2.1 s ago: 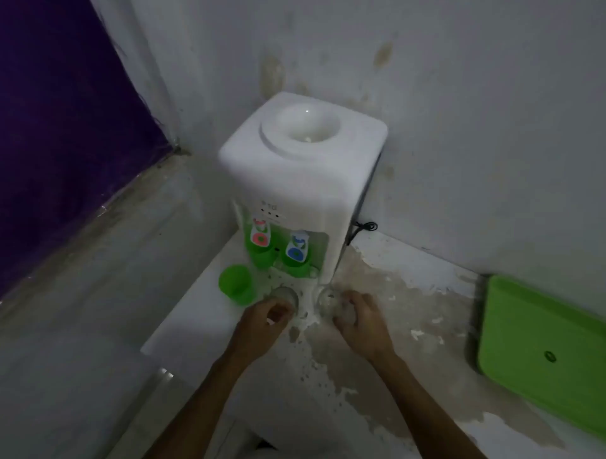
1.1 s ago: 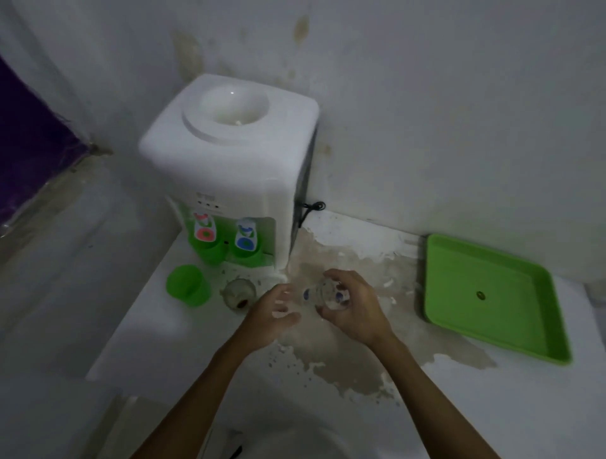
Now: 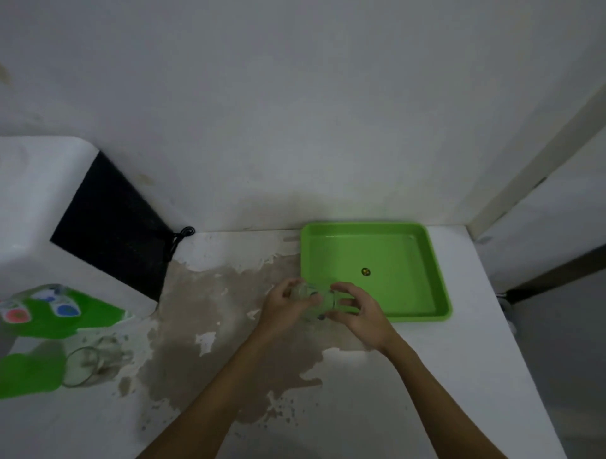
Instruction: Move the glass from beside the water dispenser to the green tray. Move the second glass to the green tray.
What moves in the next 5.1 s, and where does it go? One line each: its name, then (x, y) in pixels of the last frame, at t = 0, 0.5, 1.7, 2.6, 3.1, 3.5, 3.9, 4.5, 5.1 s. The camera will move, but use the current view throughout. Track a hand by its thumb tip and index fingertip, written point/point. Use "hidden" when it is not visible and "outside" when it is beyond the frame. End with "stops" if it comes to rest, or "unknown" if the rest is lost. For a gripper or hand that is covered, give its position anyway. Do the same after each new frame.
clear glass mug: (314, 300) (329, 288) (329, 293) (329, 293) (329, 293) (329, 293) (329, 293) (331, 290) (326, 292)
clear glass mug: (93, 365) (93, 365) (93, 365) (79, 367) (166, 339) (309, 342) (402, 310) (410, 273) (391, 294)
left hand: (322, 298)/(306, 286) (341, 304)/(335, 275) (112, 374)/(110, 366) (88, 379)/(96, 349) (195, 346)/(194, 310) (315, 354)/(322, 320) (340, 313)/(345, 298) (341, 301)/(339, 281) (316, 311)/(316, 294)
right hand: (324, 314)/(330, 288) (352, 282)/(357, 271) (164, 354)/(157, 354) (130, 348)/(117, 350) (226, 324)/(217, 342) (324, 320)/(307, 328) (384, 297)/(399, 285) (391, 291)/(404, 267) (381, 300)/(389, 283)

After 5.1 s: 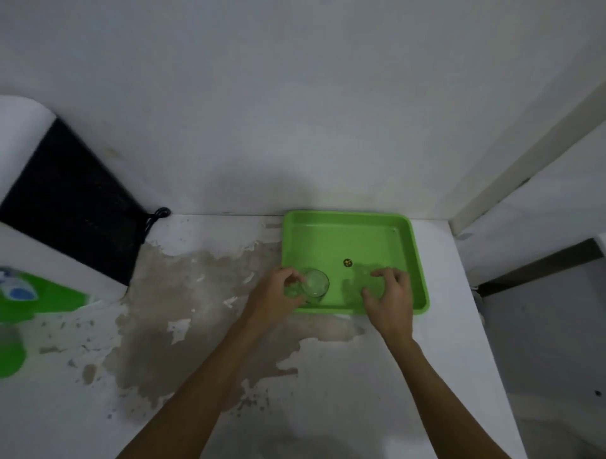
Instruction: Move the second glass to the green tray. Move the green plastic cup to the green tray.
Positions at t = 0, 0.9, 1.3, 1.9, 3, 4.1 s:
clear glass mug: (379, 286) (165, 350) (165, 350) (165, 350) hidden hidden
green plastic cup: (10, 358) (10, 358) (26, 341) (123, 323) (373, 272) (356, 277)
left hand: (302, 300)/(303, 285) outside outside (83, 348)/(71, 311) (325, 299)/(326, 281) (322, 298)/(323, 277)
right hand: (365, 293)/(374, 278) (68, 344)/(62, 347) (56, 342)/(50, 344) (134, 337)/(134, 339) (360, 278)/(385, 259) (362, 287)/(372, 268)

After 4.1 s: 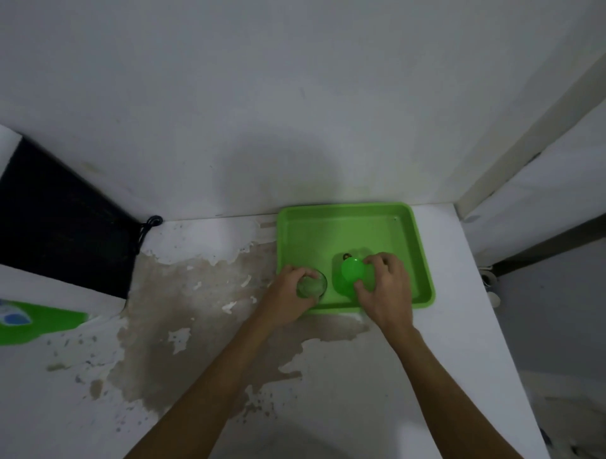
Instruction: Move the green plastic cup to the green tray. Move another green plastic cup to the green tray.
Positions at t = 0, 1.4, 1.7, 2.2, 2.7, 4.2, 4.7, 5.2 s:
green plastic cup: (49, 320) (49, 320) (49, 320) (49, 320) (49, 320) (183, 307) (312, 285) (335, 234)
left hand: (318, 301)/(317, 279) (317, 305)/(319, 280) (311, 298)/(319, 281) (242, 319)/(242, 313) (60, 367)/(45, 353) (158, 336)/(141, 336) (289, 324)/(276, 319) (287, 269)/(286, 261)
right hand: (360, 286)/(369, 264) (389, 281)/(405, 268) (387, 291)/(406, 269) (304, 307)/(307, 308) (130, 351)/(128, 353) (193, 323)/(181, 335) (321, 288)/(322, 282) (320, 244)/(338, 216)

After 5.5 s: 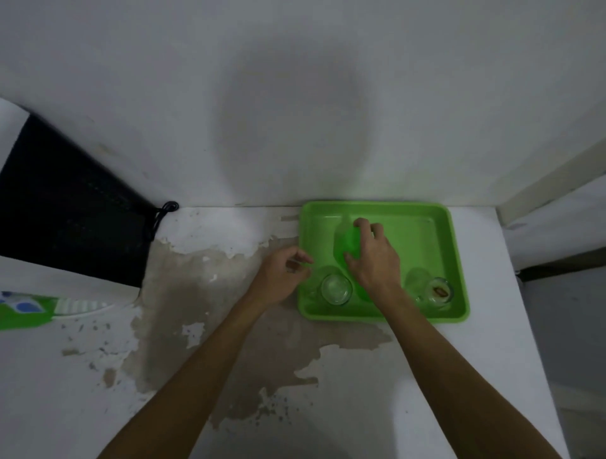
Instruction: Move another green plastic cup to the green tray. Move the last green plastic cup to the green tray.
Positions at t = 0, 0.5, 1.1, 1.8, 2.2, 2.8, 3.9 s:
green plastic cup: (24, 315) (24, 315) (24, 315) (24, 315) (16, 312) (81, 343) (443, 242)
left hand: (310, 271)/(311, 265) (289, 289)/(290, 282) (129, 349)/(119, 347) outside outside (46, 383)/(35, 347) (346, 291)/(352, 277)
right hand: (346, 258)/(358, 227) (336, 256)/(353, 235) (159, 331)/(162, 329) (54, 330)/(50, 331) (59, 337)/(55, 337) (120, 347)/(119, 351) (435, 242)/(469, 228)

